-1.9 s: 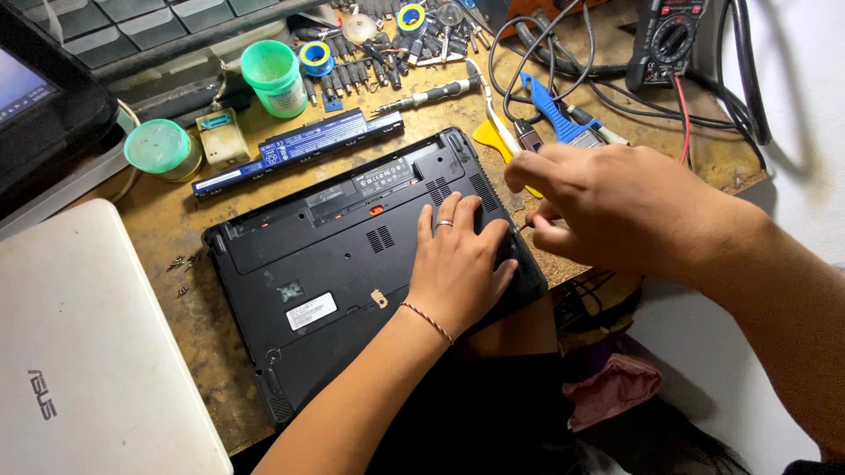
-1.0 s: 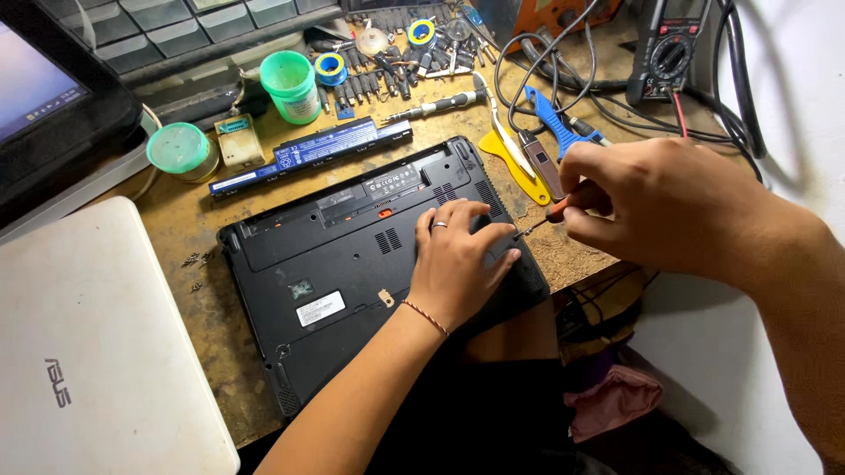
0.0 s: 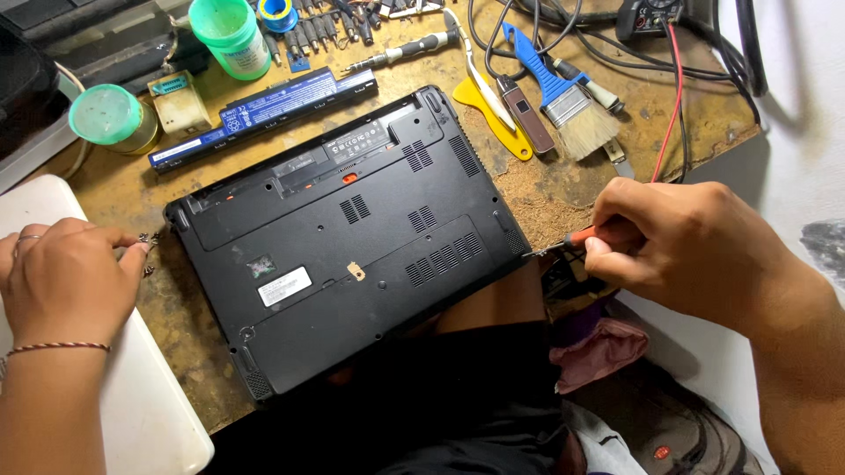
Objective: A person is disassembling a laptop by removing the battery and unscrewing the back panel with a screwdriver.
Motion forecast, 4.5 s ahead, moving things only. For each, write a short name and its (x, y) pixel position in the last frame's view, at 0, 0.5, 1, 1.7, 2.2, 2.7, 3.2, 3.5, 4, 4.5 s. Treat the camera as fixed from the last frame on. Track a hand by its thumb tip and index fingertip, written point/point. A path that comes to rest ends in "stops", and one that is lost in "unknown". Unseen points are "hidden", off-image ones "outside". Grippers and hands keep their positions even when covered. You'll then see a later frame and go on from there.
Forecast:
orange-handled screwdriver: (581, 236) (567, 247) (552, 248) (552, 250) (556, 237) (559, 242) (563, 237) (571, 213) stops
black laptop: (351, 240) (351, 240) (351, 240) (351, 240) (351, 240) (351, 240) (354, 237) (360, 211) (353, 213) (353, 213)
left hand: (142, 250)/(136, 247) (148, 248)/(132, 241) (243, 248)/(214, 220) (293, 301)/(266, 254) (293, 292)/(241, 241) (290, 293)/(243, 242) (379, 362)/(343, 282) (383, 331)/(345, 256) stops
right hand: (607, 240)/(625, 227) (590, 248)/(605, 249) (563, 251)/(598, 259) (556, 270)/(545, 214) (569, 240)/(543, 194) (582, 265)/(549, 202) (582, 244)/(563, 202) (588, 222)/(570, 184) (590, 233)/(571, 179) (580, 229)/(579, 188)

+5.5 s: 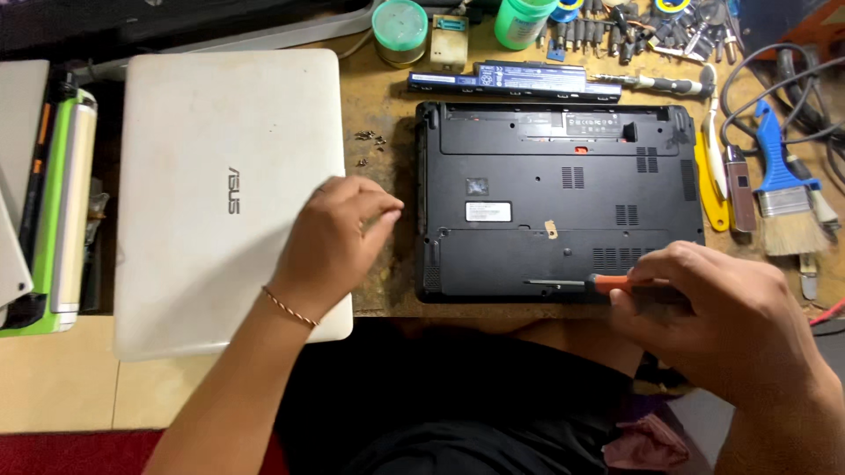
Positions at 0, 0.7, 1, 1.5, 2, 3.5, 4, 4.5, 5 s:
orange-handled screwdriver: (607, 282) (606, 301) (593, 300) (580, 304) (587, 301) (580, 301) (577, 302) (598, 302) (590, 285)
left hand: (394, 218)/(398, 207) (370, 173)/(373, 177) (374, 170)/(374, 174) (373, 152)/(382, 153) (375, 178)/(385, 167) (536, 306)/(542, 296) (540, 301)/(542, 295) (542, 308)/(544, 293) (464, 220)/(457, 225)
right hand: (617, 300)/(637, 282) (614, 302)/(650, 329) (603, 311)/(644, 332) (586, 336)/(615, 337) (607, 317)/(612, 306) (598, 326)/(594, 296) (601, 328)/(593, 287) (611, 312)/(640, 321) (601, 309)/(621, 299)

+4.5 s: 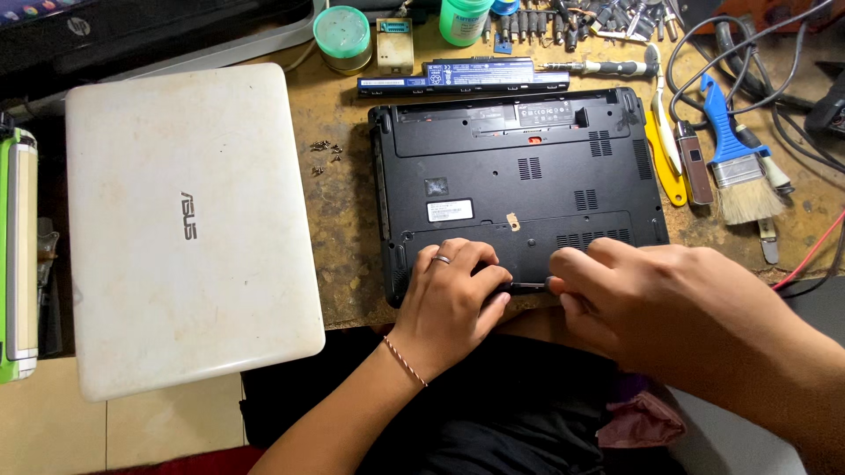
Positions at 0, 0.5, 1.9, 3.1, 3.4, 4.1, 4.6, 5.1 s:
orange-handled screwdriver: (552, 285) (534, 269) (400, 295) (370, 293) (361, 292) (377, 291) (389, 290) (406, 289)
left hand: (505, 297)/(506, 282) (416, 218)/(409, 224) (367, 246)/(370, 229) (407, 297)/(376, 289) (399, 285)/(371, 283) (409, 300)/(384, 275) (405, 300)/(396, 280) (384, 310)/(396, 282)
right hand: (565, 294)/(592, 299) (547, 292)/(564, 280) (401, 302)/(442, 295) (387, 324)/(392, 285) (370, 309)/(379, 268) (375, 306)/(372, 253) (387, 317)/(387, 267) (400, 310)/(421, 277)

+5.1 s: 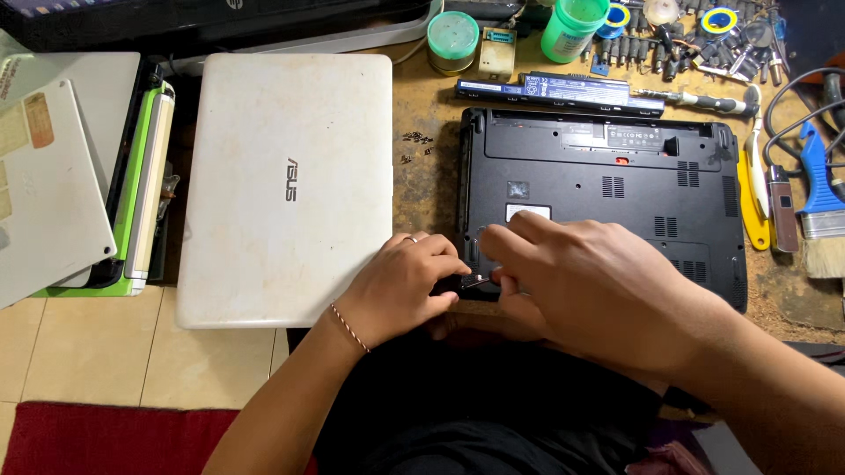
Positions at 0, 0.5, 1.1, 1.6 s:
orange-handled screwdriver: (496, 276) (572, 241) (814, 263) (755, 250)
left hand: (452, 298)/(467, 274) (448, 243)/(448, 236) (404, 147)/(394, 162) (411, 147)/(397, 154)
right hand: (488, 294)/(512, 267) (588, 257)/(609, 237) (801, 270)/(825, 263) (751, 255)/(769, 260)

